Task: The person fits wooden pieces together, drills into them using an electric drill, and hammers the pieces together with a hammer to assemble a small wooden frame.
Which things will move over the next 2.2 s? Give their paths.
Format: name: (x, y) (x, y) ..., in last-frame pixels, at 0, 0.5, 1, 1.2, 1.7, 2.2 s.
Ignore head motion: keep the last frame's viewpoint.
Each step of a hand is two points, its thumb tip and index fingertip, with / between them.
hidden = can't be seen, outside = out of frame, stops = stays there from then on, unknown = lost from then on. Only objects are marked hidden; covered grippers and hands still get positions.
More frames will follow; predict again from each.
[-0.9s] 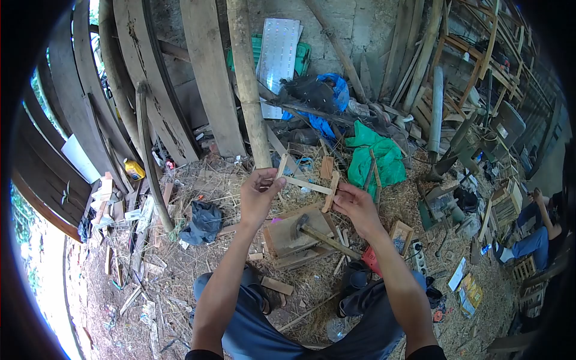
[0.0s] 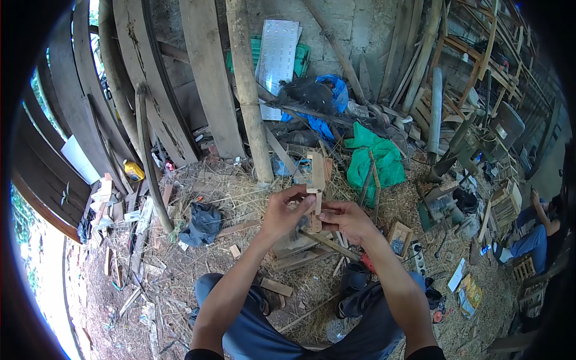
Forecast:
small H-shaped wooden frame: (316, 193) (318, 184) (302, 215) (295, 238) (284, 251) (284, 251)
left hand: (311, 199)/(311, 190) (290, 192)/(290, 175) (285, 209)/(281, 209) (280, 232)/(278, 227) (264, 229)/(263, 222) (208, 223)/(211, 219)
right hand: (322, 214)/(317, 209) (336, 200)/(334, 189) (317, 226)/(321, 220) (310, 248)/(314, 244) (296, 232)/(297, 224) (226, 220)/(226, 217)

